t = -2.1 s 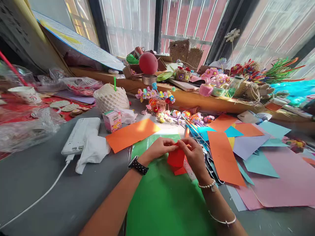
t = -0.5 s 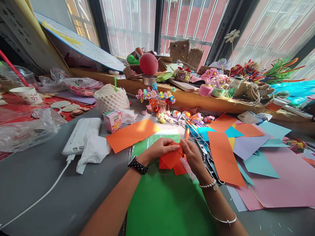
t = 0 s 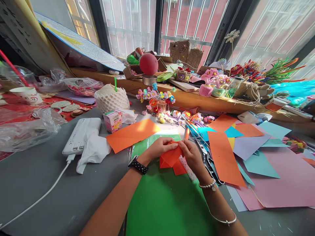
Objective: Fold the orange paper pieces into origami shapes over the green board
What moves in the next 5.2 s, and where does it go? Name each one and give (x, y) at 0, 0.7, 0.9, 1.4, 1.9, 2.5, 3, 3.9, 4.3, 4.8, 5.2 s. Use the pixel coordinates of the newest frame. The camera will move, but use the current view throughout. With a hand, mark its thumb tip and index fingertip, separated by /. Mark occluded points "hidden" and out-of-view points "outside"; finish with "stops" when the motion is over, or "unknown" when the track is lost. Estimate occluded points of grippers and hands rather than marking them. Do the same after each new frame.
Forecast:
small orange paper piece: (171, 156) (171, 157) (171, 157) (171, 156) (170, 154) (172, 150) (179, 140) (177, 141) (176, 141) (176, 143) (176, 144)
left hand: (180, 146)/(177, 149) (180, 147)/(176, 151) (179, 147)/(175, 152) (179, 147)/(173, 151) (179, 148)/(172, 152) (178, 146)/(174, 149) (174, 140)/(172, 138) (172, 139)/(174, 133) (171, 139)/(174, 136) (175, 139)/(174, 139) (175, 141)/(175, 139)
right hand: (180, 141)/(182, 151) (180, 141)/(180, 148) (181, 142)/(181, 149) (181, 141)/(182, 150) (180, 141)/(181, 150) (181, 140)/(182, 147) (192, 136)/(190, 142) (186, 141)/(184, 137) (186, 141)/(183, 138) (184, 142)/(181, 140) (182, 141)/(179, 140)

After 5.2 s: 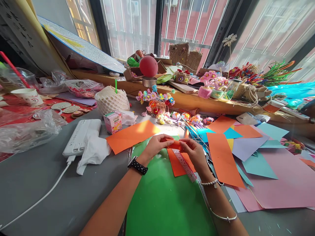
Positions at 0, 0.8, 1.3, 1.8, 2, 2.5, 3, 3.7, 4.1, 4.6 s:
left hand: (175, 142)/(174, 140) (176, 144)/(175, 144) (176, 145)/(175, 146) (176, 144)/(174, 145) (175, 144)/(173, 146) (176, 144)/(175, 147) (174, 142)/(172, 144) (176, 143)/(172, 146) (174, 140)/(173, 144) (173, 140)/(172, 143)
right hand: (181, 142)/(179, 142) (180, 142)/(179, 145) (178, 145)/(177, 147) (180, 144)/(180, 147) (180, 144)/(180, 148) (177, 147)/(176, 150) (180, 144)/(180, 148) (176, 147)/(176, 149) (178, 145)/(181, 149) (182, 142)/(182, 146)

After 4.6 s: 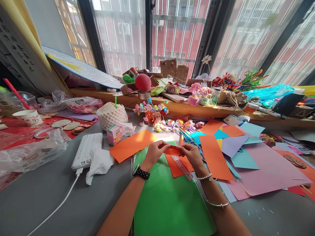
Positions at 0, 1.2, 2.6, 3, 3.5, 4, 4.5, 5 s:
small orange paper piece: (173, 151) (171, 143) (170, 145) (170, 146) (171, 147) (171, 147) (171, 150) (171, 150)
right hand: (178, 146)/(178, 150) (174, 148)/(173, 151) (177, 147)/(176, 148) (178, 146)/(175, 144) (179, 147)/(174, 145) (175, 149)/(173, 144) (175, 148)/(174, 149) (175, 149)/(174, 150)

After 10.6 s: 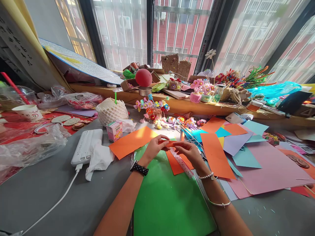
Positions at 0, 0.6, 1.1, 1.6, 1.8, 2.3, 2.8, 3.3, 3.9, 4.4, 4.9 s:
left hand: (170, 142)/(169, 140) (173, 145)/(172, 145) (173, 144)/(172, 146) (172, 143)/(172, 144) (171, 142)/(171, 143) (171, 142)/(169, 138) (171, 142)/(170, 140) (172, 142)/(170, 143) (171, 143)/(170, 142) (171, 143)/(171, 137) (171, 143)/(169, 134)
right hand: (176, 147)/(173, 145) (176, 146)/(174, 144) (176, 146)/(174, 146) (176, 146)/(176, 146) (176, 146)/(175, 146) (177, 144)/(176, 145) (178, 143)/(177, 144) (179, 143)/(177, 144) (178, 145)/(176, 139) (178, 144)/(177, 144) (177, 144)/(176, 146)

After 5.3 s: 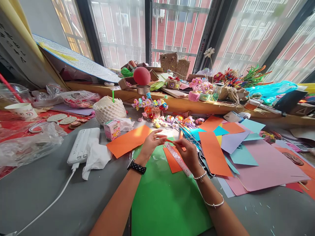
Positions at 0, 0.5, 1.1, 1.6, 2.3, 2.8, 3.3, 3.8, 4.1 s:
left hand: (167, 138)/(163, 131) (170, 143)/(164, 133) (165, 138)/(160, 132) (161, 136)/(157, 132) (167, 139)/(160, 136) (171, 143)/(163, 137) stops
right hand: (175, 144)/(173, 145) (171, 146)/(171, 146) (169, 147)/(169, 149) (169, 147)/(170, 149) (173, 143)/(170, 148) stops

